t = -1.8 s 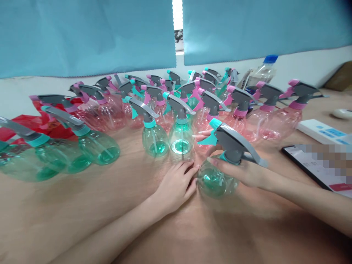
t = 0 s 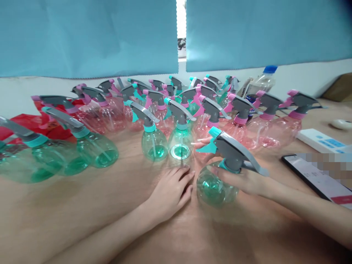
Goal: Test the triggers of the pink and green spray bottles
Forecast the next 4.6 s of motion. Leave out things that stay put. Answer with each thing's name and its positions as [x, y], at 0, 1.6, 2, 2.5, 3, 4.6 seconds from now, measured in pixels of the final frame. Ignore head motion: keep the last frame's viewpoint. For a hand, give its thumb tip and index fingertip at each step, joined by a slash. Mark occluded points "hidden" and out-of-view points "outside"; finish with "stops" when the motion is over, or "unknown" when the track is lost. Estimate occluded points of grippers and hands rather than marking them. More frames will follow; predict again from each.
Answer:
right hand: [209, 164]/[200, 158] [220, 167]/[222, 169] [212, 167]/[197, 151] [210, 165]/[197, 146] [212, 165]/[195, 148] [215, 169]/[199, 155]

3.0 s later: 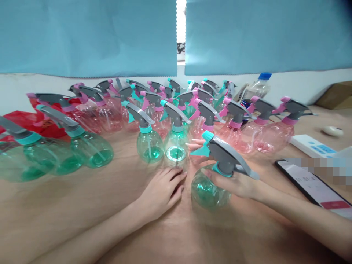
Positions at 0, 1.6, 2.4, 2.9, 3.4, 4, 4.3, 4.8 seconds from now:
green spray bottle: [214, 180] [214, 180] [213, 179] [210, 182] [128, 162] [125, 144] [121, 144] [120, 139]
left hand: [182, 187]/[188, 176] [182, 185]/[189, 175] [181, 187]/[187, 177] [159, 204]/[169, 190] [103, 206]/[115, 193] [100, 206]/[112, 196] [102, 206]/[113, 195] [105, 204]/[117, 193]
right hand: [204, 169]/[188, 151] [207, 172]/[193, 158] [201, 184]/[201, 147] [202, 192]/[208, 172] [105, 176]/[121, 154] [107, 147]/[121, 129] [107, 153]/[119, 128] [144, 152]/[150, 142]

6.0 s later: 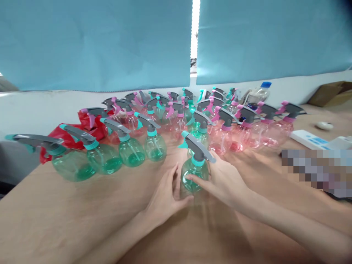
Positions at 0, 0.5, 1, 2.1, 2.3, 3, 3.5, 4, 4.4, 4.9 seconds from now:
green spray bottle: [195, 169] [228, 171] [254, 162] [250, 156] stops
left hand: [190, 196]/[178, 165] [231, 197]/[215, 161] [253, 189]/[240, 155] [215, 176]/[217, 165] [215, 177]/[217, 165] [216, 177]/[217, 167] [216, 177]/[217, 168] [216, 178]/[217, 168] [216, 177]/[217, 170] [216, 177]/[218, 171]
right hand: [188, 174]/[197, 160] [230, 177]/[227, 154] [249, 151]/[249, 142] unknown

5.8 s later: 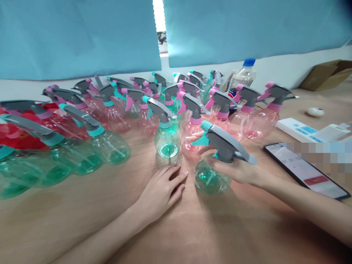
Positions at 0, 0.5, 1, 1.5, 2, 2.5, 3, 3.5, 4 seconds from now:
green spray bottle: [215, 166] [213, 179] stops
right hand: [208, 158]/[192, 145] [205, 171]/[185, 150] [204, 172]/[184, 162] [202, 173]/[182, 154] [206, 174]/[193, 170] [209, 170]/[205, 166] [206, 170]/[186, 143] [205, 171]/[186, 142] [205, 171]/[184, 146]

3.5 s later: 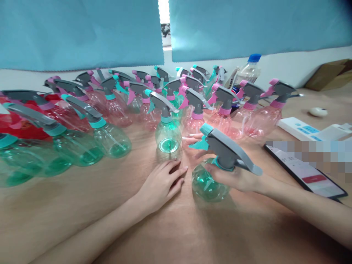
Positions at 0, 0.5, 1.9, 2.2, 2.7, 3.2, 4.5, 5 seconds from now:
right hand: [204, 164]/[187, 135] [205, 164]/[185, 139] [209, 166]/[207, 168] [211, 168]/[205, 160] [206, 164]/[188, 137] [205, 164]/[186, 136] [212, 167]/[210, 170] [212, 169]/[192, 156]

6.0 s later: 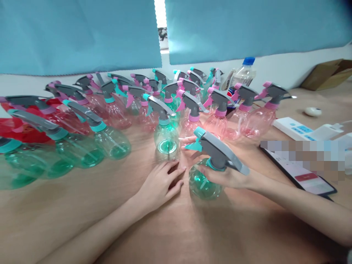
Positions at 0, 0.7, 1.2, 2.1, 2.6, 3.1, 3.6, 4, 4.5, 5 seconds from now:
green spray bottle: [209, 172] [208, 174] [164, 173] [138, 136] [138, 133] stops
green spray bottle: [166, 133] [166, 133] [166, 133] [166, 133] [166, 133] [166, 133] [173, 146] [190, 164] [216, 170] [213, 167]
left hand: [181, 181]/[186, 173] [179, 183]/[183, 172] [135, 200]/[144, 187] [130, 204]/[139, 190] [130, 202]/[139, 190] [139, 192]/[147, 182] [163, 178]/[158, 156] [196, 188]/[184, 152] [220, 200]/[213, 155] [184, 196]/[187, 165]
right hand: [195, 167]/[187, 143] [207, 193]/[209, 163] [162, 185]/[170, 164] [133, 141]/[144, 124] [159, 148]/[165, 141] [155, 140]/[170, 120] [165, 155]/[176, 136] [184, 180]/[189, 153] [209, 161]/[202, 142] [211, 159]/[190, 143]

